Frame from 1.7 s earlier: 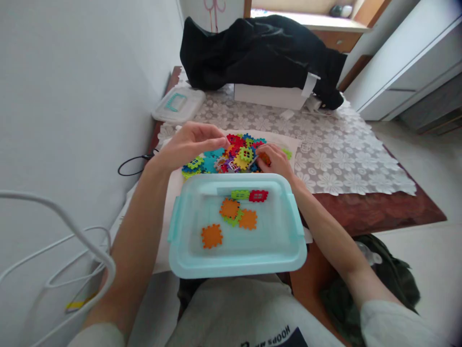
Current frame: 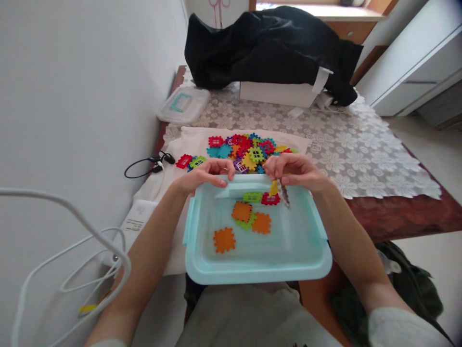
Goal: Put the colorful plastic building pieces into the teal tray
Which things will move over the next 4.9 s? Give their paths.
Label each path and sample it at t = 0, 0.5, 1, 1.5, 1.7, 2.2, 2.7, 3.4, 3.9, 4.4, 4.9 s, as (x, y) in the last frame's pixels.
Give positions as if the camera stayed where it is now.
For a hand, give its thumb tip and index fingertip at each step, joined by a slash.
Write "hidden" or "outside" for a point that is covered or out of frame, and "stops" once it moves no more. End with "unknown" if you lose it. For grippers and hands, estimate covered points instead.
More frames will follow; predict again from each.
gray and yellow building pieces: (279, 191) (266, 205) stops
orange frame and teal building pieces: hidden hidden (273, 155) (276, 157) (276, 156) (280, 146) (263, 233) stops
blue and lime building pieces: hidden hidden hidden hidden hidden hidden (264, 154) (265, 156) (269, 150) (296, 157) (260, 219)
right hand: (283, 186)/(280, 182) (265, 160)/(264, 153) (264, 161)/(262, 152) (271, 161)/(267, 158) (276, 153)/(275, 148) (283, 141)/(287, 137) (274, 147)/(269, 147) (267, 160)/(265, 153) (272, 152)/(273, 144) (299, 153)/(297, 139) (290, 153)/(277, 157)

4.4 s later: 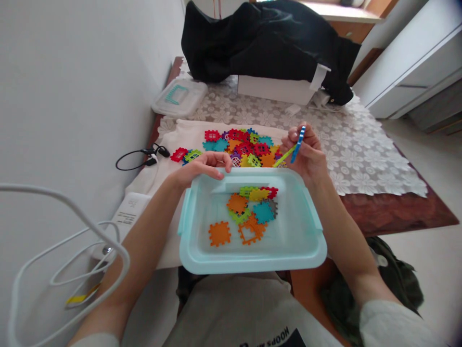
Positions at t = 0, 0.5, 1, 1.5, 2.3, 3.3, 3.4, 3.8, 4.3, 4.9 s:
blue and lime building pieces: (292, 150) (254, 212) stops
red window and yellow building pieces: hidden hidden (261, 149) (258, 150) (259, 153) (269, 151) (267, 152) (267, 155) (273, 143) (288, 156)
right hand: (296, 147)/(294, 133) (286, 146)/(273, 152) (263, 157)/(262, 150) (258, 159)/(257, 148) (259, 157)/(258, 154) (271, 149)/(271, 148) (268, 152)/(269, 150) (268, 154)/(272, 154) (273, 141)/(278, 139) (291, 150)/(281, 148)

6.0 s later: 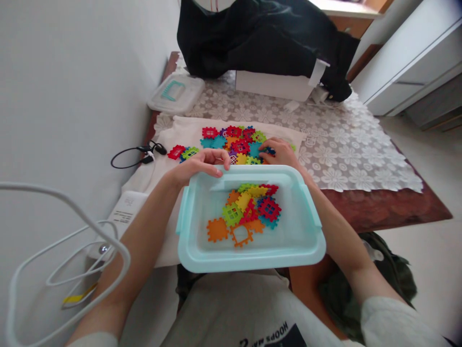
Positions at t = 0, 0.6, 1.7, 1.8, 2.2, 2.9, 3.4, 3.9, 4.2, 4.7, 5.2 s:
teal square and blue window pieces: (258, 150) (259, 150) (274, 142) (275, 150) (258, 209) stops
gray and lime building pieces: hidden hidden (255, 158) (255, 158) (255, 158) (258, 157) (258, 159) (258, 160) (258, 160) (260, 158) (270, 149)
right hand: (261, 154)/(258, 152) (262, 154)/(259, 138) (279, 142)/(275, 126) (280, 150)/(273, 134) (261, 146)/(256, 145) (253, 164)/(250, 153) (256, 168)/(250, 160) (259, 167)/(253, 161) (258, 168)/(250, 158) (255, 165)/(249, 159) (264, 147)/(266, 142)

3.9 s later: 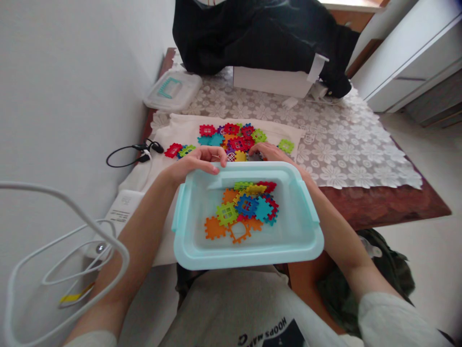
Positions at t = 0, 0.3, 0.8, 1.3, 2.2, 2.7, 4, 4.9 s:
gray and lime building pieces: (256, 157) (256, 157) (258, 156) (267, 147) (265, 181) (262, 199) stops
blue and teal frame pieces: hidden hidden hidden (255, 156) (255, 156) (257, 154) (268, 143) (259, 197)
right hand: (256, 164)/(251, 159) (255, 166)/(247, 156) (253, 163)/(247, 157) (262, 144)/(264, 139) (285, 146)/(279, 154) (254, 160)/(249, 153) (266, 140)/(271, 134) (296, 134)/(271, 150)

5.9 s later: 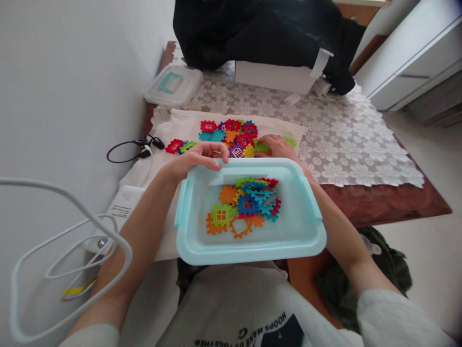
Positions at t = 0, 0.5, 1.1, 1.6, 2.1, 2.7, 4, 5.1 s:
lime green window pieces: (261, 147) (263, 148) (265, 132) (222, 212) stops
red gear and yellow square pieces: hidden hidden hidden (247, 147) (250, 149) (252, 150) (278, 135) (238, 212)
purple window and frame pieces: hidden hidden (236, 153) (236, 153) (236, 153) (236, 153) (236, 153) (249, 153)
right hand: (257, 154)/(255, 143) (259, 150)/(256, 147) (270, 132)/(267, 122) (285, 132)/(265, 131) unknown

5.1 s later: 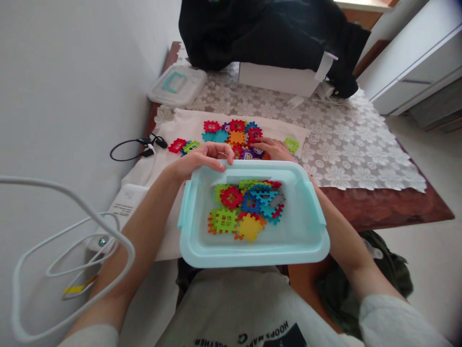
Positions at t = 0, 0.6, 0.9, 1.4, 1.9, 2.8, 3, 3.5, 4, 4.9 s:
purple window and frame pieces: (251, 154) (253, 155) (253, 152) (253, 154) (255, 154) (264, 144) (275, 140) (273, 173) (273, 188) (273, 188)
right hand: (250, 159)/(249, 146) (251, 161)/(249, 156) (254, 158)/(251, 147) (253, 158)/(254, 148) (255, 158)/(257, 154) (266, 147)/(269, 132) (278, 141)/(279, 128) (288, 146)/(278, 149) (276, 161)/(271, 149) (274, 154)/(275, 144)

